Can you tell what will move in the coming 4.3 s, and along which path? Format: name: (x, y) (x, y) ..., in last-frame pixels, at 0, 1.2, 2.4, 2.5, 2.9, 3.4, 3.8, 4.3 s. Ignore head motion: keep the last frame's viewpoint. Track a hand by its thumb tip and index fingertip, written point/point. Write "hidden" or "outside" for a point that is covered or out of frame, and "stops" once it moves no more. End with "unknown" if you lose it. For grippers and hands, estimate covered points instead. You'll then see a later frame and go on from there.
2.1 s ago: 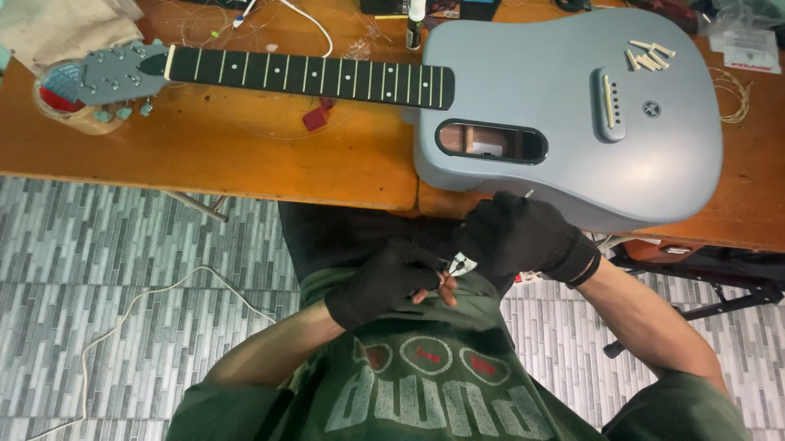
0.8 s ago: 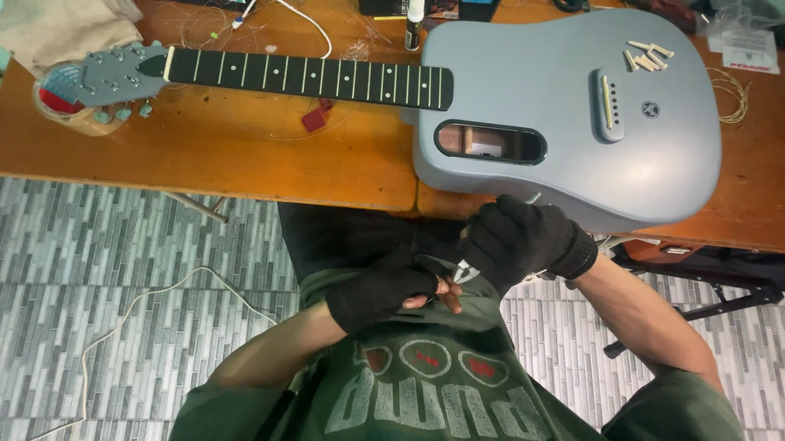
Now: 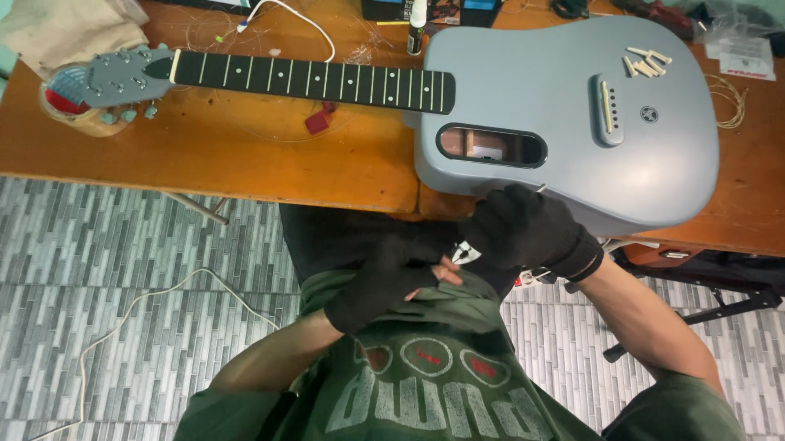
silver metal pliers: (467, 254) (477, 235) (496, 217) (524, 213) (469, 266) (479, 256) (487, 248) (509, 237)
coiled metal guitar string: hidden (400, 224) (400, 253) (393, 266) (393, 264) (406, 268) (416, 247) (430, 243)
left hand: (447, 271)/(458, 267) (387, 231)/(387, 203) (437, 248)/(453, 257) (421, 239)/(446, 242) (411, 238)/(427, 243) (424, 240)/(437, 234) (408, 225)/(396, 213) (427, 235)/(423, 232)
right hand: (464, 231)/(485, 231) (463, 247)/(477, 215) (471, 240)/(475, 199) (494, 245)/(488, 203) (423, 287)/(428, 255) (431, 280)/(433, 257) (446, 286)/(452, 233) (447, 246)/(467, 231)

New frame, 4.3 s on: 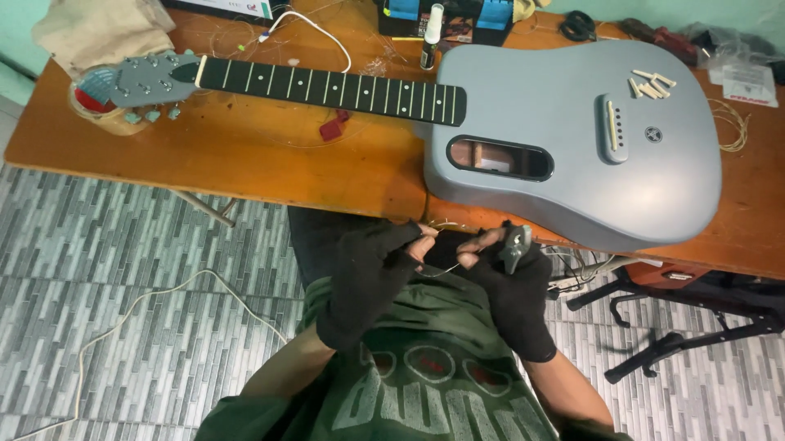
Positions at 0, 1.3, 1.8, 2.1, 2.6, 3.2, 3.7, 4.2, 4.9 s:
silver metal pliers: (516, 247) (487, 257) (472, 269) (464, 267) (470, 269) (467, 269) (468, 270) (469, 271) (465, 284)
coiled metal guitar string: (439, 250) (435, 275) (448, 260) (449, 264) (452, 269) (454, 274) (449, 267) (447, 268) (442, 279)
left hand: (437, 242)/(433, 239) (444, 231)/(435, 266) (442, 240)/(446, 243) (445, 236)/(452, 240) (450, 243)/(458, 245) (445, 237)/(454, 242) (444, 241)/(450, 250) (448, 244)/(452, 252) (454, 255)/(459, 247)
right hand: (455, 255)/(475, 240) (464, 284)/(452, 262) (452, 279)/(449, 273) (451, 288)/(441, 277) (469, 282)/(443, 255) (472, 279)/(453, 263) (476, 283)/(455, 265) (470, 276)/(450, 263) (466, 294)/(454, 279)

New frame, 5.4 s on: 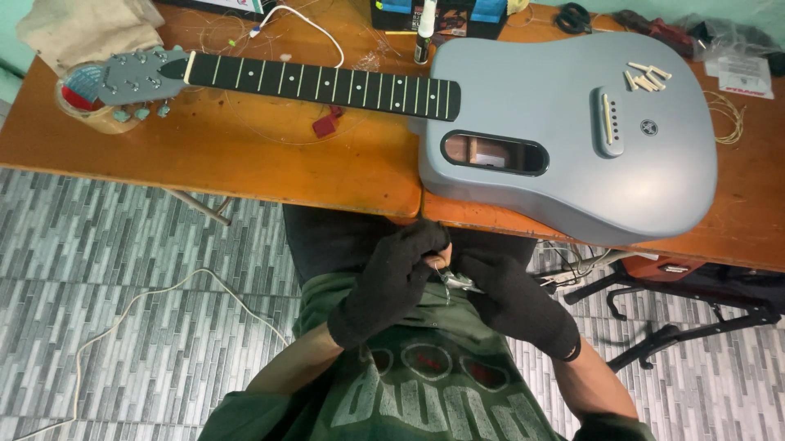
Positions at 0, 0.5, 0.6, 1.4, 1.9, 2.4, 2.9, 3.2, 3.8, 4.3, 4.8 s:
silver metal pliers: (460, 282) (461, 279) (461, 281) (464, 282) (461, 283) (465, 285) (498, 261) (474, 257) (464, 252) stops
coiled metal guitar string: (439, 277) (438, 273) (438, 274) (440, 275) (439, 275) (443, 276) (443, 268) (446, 256) (448, 244) stops
left hand: (442, 248)/(454, 243) (446, 252)/(451, 248) (444, 251)/(451, 254) (442, 250)/(451, 248) (440, 250)/(448, 251) (452, 256)/(458, 246) (448, 261)/(453, 251) (442, 260)/(454, 234) (448, 233)/(455, 251) (449, 243)/(452, 243) (445, 239)/(453, 251)
right hand: (461, 293)/(451, 275) (461, 289)/(452, 274) (461, 289)/(452, 273) (462, 290)/(447, 271) (463, 292)/(449, 271) (460, 293)/(446, 271) (476, 274)/(471, 268) (466, 274)/(458, 271) (447, 261)/(441, 262) (454, 264)/(441, 249) (445, 265)/(438, 264)

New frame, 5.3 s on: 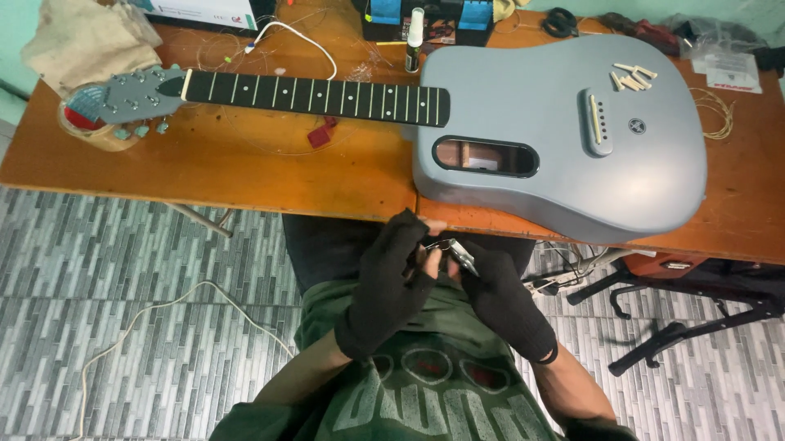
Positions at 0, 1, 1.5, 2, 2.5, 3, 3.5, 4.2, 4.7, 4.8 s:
silver metal pliers: (464, 256) (460, 261) (457, 256) (456, 258) (464, 264) (451, 275) (443, 281) (454, 257) stops
coiled metal guitar string: (433, 247) (441, 256) (443, 266) (444, 267) (442, 264) (426, 271) (422, 280) (433, 257) stops
left hand: (440, 247)/(447, 219) (441, 245)/(443, 255) (439, 243)/(444, 253) (439, 244)/(442, 253) (447, 260)/(444, 255) (437, 266)/(426, 270) (427, 274)/(414, 283) (435, 249)/(435, 250) stops
right hand: (452, 267)/(444, 275) (443, 277)/(451, 286) (448, 274)/(444, 279) (447, 276)/(444, 284) (449, 271)/(453, 274) (459, 286)/(467, 292) (465, 288)/(470, 291) (443, 266)/(435, 257) (449, 272)/(430, 246) (445, 272)/(431, 244)

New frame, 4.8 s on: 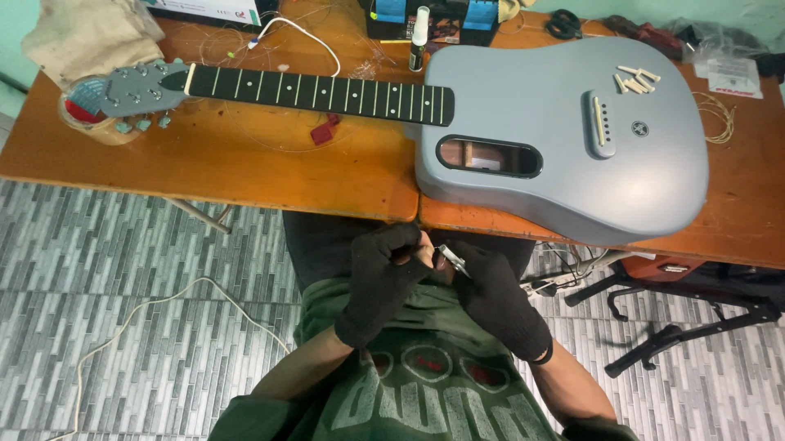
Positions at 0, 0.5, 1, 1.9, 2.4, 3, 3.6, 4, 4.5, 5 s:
silver metal pliers: (454, 260) (454, 262) (459, 262) (455, 263) (454, 268) (461, 261) (453, 267) (462, 290) stops
coiled metal guitar string: (434, 257) (435, 261) (438, 264) (435, 262) (434, 267) (437, 261) (429, 261) (429, 283) (429, 275) (428, 276)
left hand: (435, 245)/(436, 249) (444, 251)/(443, 253) (450, 256)/(449, 250) (443, 255)/(444, 253) (446, 253)/(443, 251) (433, 251)/(432, 248) (431, 244)/(432, 250) (451, 269)/(450, 270) (442, 255)/(440, 253) (438, 257)/(439, 254)
right hand: (446, 271)/(433, 243) (461, 277)/(442, 244) (465, 270)/(437, 237) (459, 274)/(439, 243) (457, 271)/(439, 244) (461, 277)/(438, 245) (440, 287)/(438, 293) (442, 302)/(432, 292) (444, 295)/(434, 274) (441, 290)/(431, 257)

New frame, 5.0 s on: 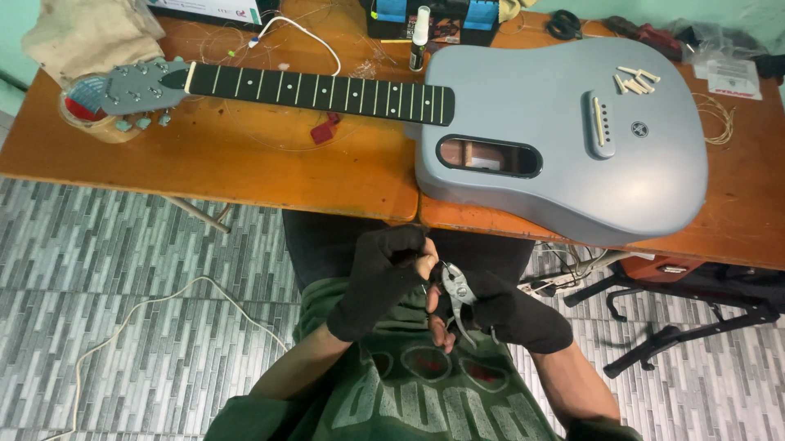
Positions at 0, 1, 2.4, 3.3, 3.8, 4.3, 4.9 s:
silver metal pliers: (457, 290) (467, 270) (473, 262) (509, 244) (496, 244) (519, 247) (511, 252)
coiled metal guitar string: (428, 276) (443, 264) hidden (445, 268) (442, 256) (450, 245) (453, 246)
left hand: (439, 256)/(439, 253) (449, 262)/(453, 269) (435, 282)/(437, 270) (438, 274)/(435, 269) (426, 243)/(443, 209) (427, 244)/(436, 213) (441, 259)/(420, 204)
right hand: (441, 289)/(432, 257) (456, 282)/(434, 252) (474, 281)/(434, 257) (455, 256)/(451, 231) (443, 281)/(454, 218) (477, 235)/(470, 242) (469, 242)/(466, 246)

